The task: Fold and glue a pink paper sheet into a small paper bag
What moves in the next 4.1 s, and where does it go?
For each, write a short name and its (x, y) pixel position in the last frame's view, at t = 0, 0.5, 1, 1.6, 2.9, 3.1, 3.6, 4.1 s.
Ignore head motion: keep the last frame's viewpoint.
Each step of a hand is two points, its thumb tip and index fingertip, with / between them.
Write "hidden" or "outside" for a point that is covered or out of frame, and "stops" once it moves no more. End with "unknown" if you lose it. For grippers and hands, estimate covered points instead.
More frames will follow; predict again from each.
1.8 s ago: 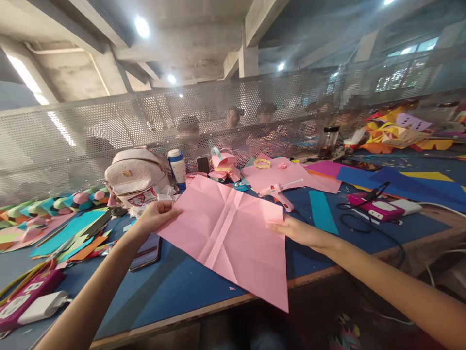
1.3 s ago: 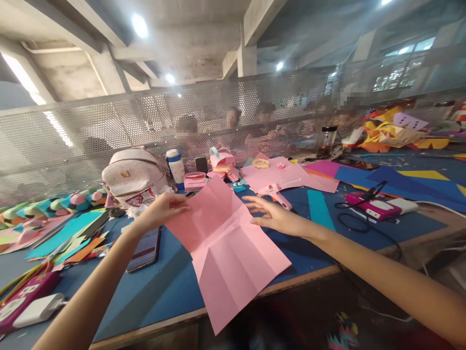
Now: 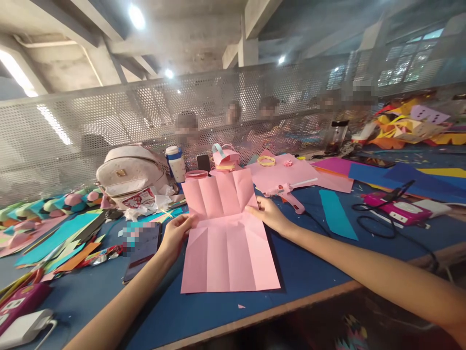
creased pink paper sheet: (225, 228) (228, 237) (228, 238) (229, 245) (229, 236) stops
left hand: (197, 214)/(193, 217) (203, 219)/(195, 225) (205, 222)/(202, 221) (207, 224)/(199, 228) (210, 230)/(207, 226) (208, 229)/(204, 228) (203, 226)/(201, 233) (203, 228)/(194, 232)
right hand: (243, 208)/(248, 208) (241, 214)/(252, 217) (241, 210)/(246, 202) (213, 202)/(221, 195) (211, 197)/(215, 194) (218, 199)/(222, 195) (220, 197)/(224, 194) (217, 199)/(217, 195)

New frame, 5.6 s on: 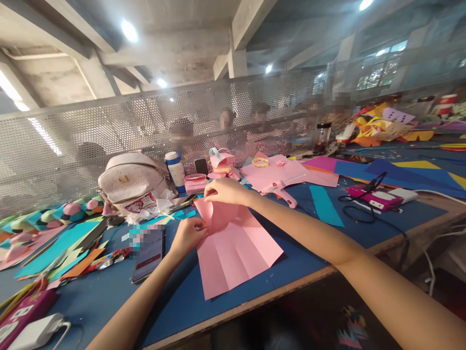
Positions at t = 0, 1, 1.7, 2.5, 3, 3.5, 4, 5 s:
left hand: (209, 228)/(202, 235) (202, 216)/(202, 226) (193, 208)/(195, 204) (204, 214)/(202, 217) (206, 216)/(193, 229) (205, 216)/(201, 224) (205, 216)/(203, 215) (197, 212)/(197, 208)
right hand: (206, 198)/(208, 200) (209, 201)/(205, 201) (209, 205)/(205, 204) (207, 204)/(204, 206) (201, 204)/(203, 206) (200, 203)/(199, 204) (202, 203)/(201, 204) (203, 203)/(200, 198)

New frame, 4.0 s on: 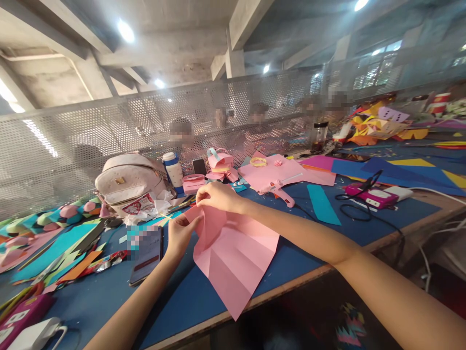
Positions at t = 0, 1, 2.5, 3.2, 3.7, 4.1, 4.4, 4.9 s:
left hand: (202, 217)/(201, 215) (194, 212)/(194, 209) (194, 211)/(193, 208) (193, 210)/(193, 207) (193, 209)/(188, 205) (195, 210)/(189, 206) (190, 208)/(190, 206) (194, 212)/(193, 212)

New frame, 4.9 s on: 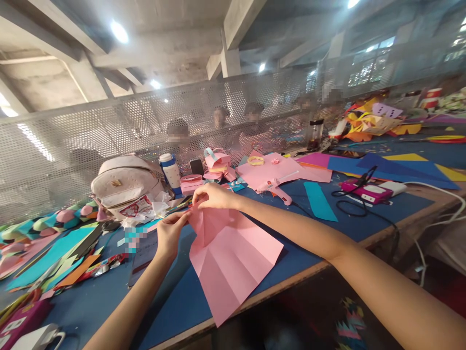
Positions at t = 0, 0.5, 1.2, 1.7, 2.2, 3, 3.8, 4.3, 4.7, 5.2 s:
creased pink paper sheet: (227, 242) (225, 239) (223, 237) (221, 239) (224, 237) (222, 235) (221, 226) stops
left hand: (191, 212)/(190, 212) (193, 214)/(192, 215) (203, 220)/(201, 219) (206, 223)/(201, 229) (205, 240)/(205, 231) (195, 233)/(196, 232) (201, 221)/(193, 217) unknown
right hand: (199, 207)/(195, 206) (199, 201)/(197, 203) (198, 199)/(197, 200) (202, 205)/(198, 208) (205, 201)/(200, 204) (202, 201)/(199, 204) (204, 186)/(202, 189) (205, 186)/(203, 189) (206, 188)/(202, 191) (204, 191)/(201, 194)

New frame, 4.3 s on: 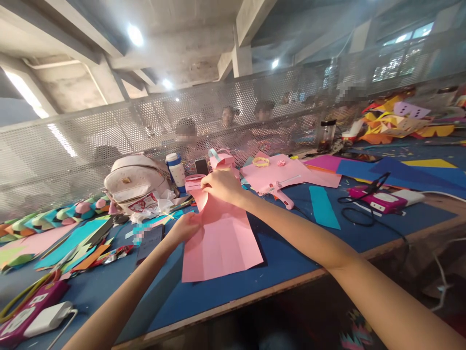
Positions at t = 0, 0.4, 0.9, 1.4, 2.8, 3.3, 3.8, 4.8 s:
creased pink paper sheet: (218, 227) (219, 227) (218, 228) (217, 232) (225, 244) (229, 247) (212, 240) (207, 246)
right hand: (206, 187)/(203, 189) (206, 189)/(202, 192) (205, 191)/(202, 194) (209, 198)/(209, 197) (203, 214)/(202, 215) (212, 215)/(212, 216) (220, 219)/(222, 224) (226, 236)/(231, 238)

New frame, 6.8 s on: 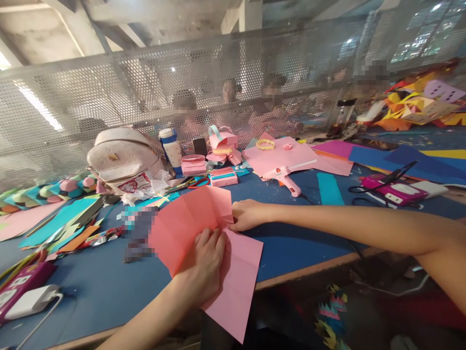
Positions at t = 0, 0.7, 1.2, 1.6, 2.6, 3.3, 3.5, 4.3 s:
creased pink paper sheet: (210, 246) (209, 248) (201, 250) (200, 240) (199, 239) (197, 244) (199, 243) (205, 237)
left hand: (213, 263)/(223, 238) (215, 291)/(233, 256) (241, 310)/(251, 273) (223, 306)/(241, 279) (246, 319)/(243, 256) (235, 289)/(246, 263) (239, 308)/(246, 265) (236, 269)/(243, 253)
right hand: (230, 228)/(235, 226) (231, 230)/(234, 226) (257, 258)/(256, 246) (253, 263)/(261, 266) (245, 250)/(233, 234) (253, 252)/(237, 238) (262, 261)/(245, 245) (237, 225)/(248, 220)

